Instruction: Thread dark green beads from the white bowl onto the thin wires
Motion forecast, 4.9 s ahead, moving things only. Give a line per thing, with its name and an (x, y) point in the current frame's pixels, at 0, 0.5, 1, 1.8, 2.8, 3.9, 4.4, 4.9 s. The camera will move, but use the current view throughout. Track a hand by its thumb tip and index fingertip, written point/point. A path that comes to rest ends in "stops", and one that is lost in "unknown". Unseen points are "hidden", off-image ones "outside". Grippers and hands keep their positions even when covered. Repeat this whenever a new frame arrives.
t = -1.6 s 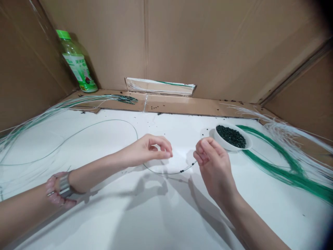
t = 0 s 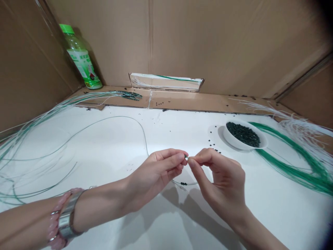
thin green and white wire pair with beads: (175, 182) (174, 182) (171, 180) (168, 179) stops
right hand: (190, 163)/(193, 173) (189, 163)/(194, 173) (189, 163)/(194, 176) (189, 163)/(193, 173) (190, 157)/(193, 172) stops

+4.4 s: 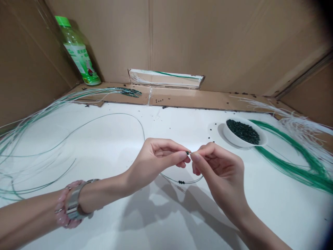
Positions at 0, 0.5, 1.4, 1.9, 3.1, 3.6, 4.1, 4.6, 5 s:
thin green and white wire pair with beads: (167, 177) (167, 177) (166, 178) (167, 177) (168, 176) (165, 178) (156, 181) stops
left hand: (189, 154)/(191, 155) (188, 153)/(191, 156) (188, 154)/(189, 156) (188, 153)/(189, 156) (185, 155)/(185, 158) (186, 155)/(189, 156) (179, 142)/(180, 151) (188, 151)/(187, 153) (181, 150)/(182, 157)
right hand: (191, 154)/(194, 165) (191, 152)/(193, 165) (188, 155)/(190, 166) (188, 157)/(188, 159) (192, 157)/(192, 164) (189, 157)/(189, 162) (189, 154)/(188, 158) (186, 148)/(185, 153) (185, 149)/(185, 153)

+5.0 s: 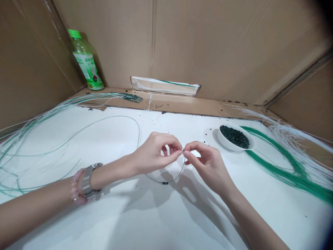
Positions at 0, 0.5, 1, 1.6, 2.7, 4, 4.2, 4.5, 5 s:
thin green and white wire pair with beads: (155, 180) (155, 178) (157, 174) (154, 174) (177, 194) (189, 195) (189, 195) (188, 195) (192, 196)
dark green bead: (183, 152) (180, 155) (183, 156) (178, 166) (214, 196) hidden hidden hidden hidden
dark green bead: hidden hidden hidden hidden (208, 165) (211, 172) (212, 171) (212, 173) (227, 181)
left hand: (179, 152)/(180, 158) (173, 147)/(175, 152) (180, 144)/(179, 149) (178, 143)/(176, 146) (209, 165)/(207, 170) (215, 172)/(212, 179) (217, 171)/(214, 178) (217, 172)/(213, 179) (218, 174)/(215, 182)
right hand: (183, 151)/(182, 155) (181, 154)/(182, 159) (181, 153)/(183, 157) (177, 163)/(178, 167) (209, 167)/(206, 171) (215, 173)/(212, 181) (215, 175)/(213, 179) (217, 175)/(213, 181) (219, 180)/(216, 179)

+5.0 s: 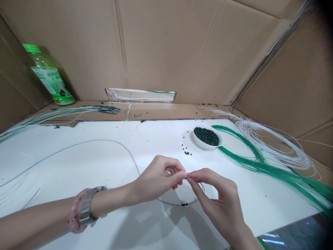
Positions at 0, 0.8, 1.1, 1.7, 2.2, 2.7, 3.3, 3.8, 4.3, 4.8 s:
thin green and white wire pair with beads: (166, 203) (178, 190) (178, 187) hidden hidden hidden hidden hidden hidden hidden
dark green bead: (197, 180) (219, 187) hidden hidden hidden hidden hidden hidden hidden hidden
left hand: (188, 175)/(187, 183) (184, 145)/(185, 149) (182, 139)/(180, 142) unknown
right hand: (191, 180)/(187, 181) (215, 169)/(214, 175) (213, 164)/(212, 170) unknown

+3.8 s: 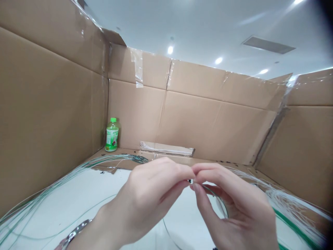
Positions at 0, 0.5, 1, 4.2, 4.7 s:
thin green and white wire pair with beads: (170, 237) (175, 237) (175, 234) outside outside
right hand: (197, 186)/(193, 189) (196, 188)/(196, 195) (194, 176)/(197, 187) (236, 154)/(238, 161) (240, 155)/(244, 162)

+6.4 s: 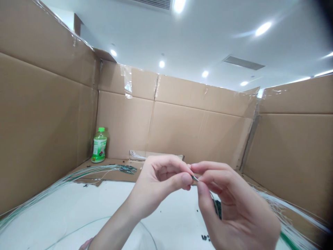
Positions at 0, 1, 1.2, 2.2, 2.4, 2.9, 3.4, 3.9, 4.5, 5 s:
thin green and white wire pair with beads: (150, 233) (157, 234) (157, 236) (159, 240) (159, 242) outside outside outside outside outside
left hand: (195, 177)/(195, 181) (196, 181)/(198, 181) (196, 177)/(198, 180) (189, 173)/(194, 178) (189, 174)/(193, 178) (184, 169)/(185, 175) (190, 169)/(188, 176) unknown
right hand: (200, 183)/(199, 191) (199, 186)/(197, 191) (199, 182)/(197, 189) (198, 183)/(197, 188) (198, 183)/(196, 187) (189, 177)/(186, 176) (192, 177)/(192, 180) (201, 175)/(204, 180) (198, 173)/(200, 176) (199, 179)/(199, 186)

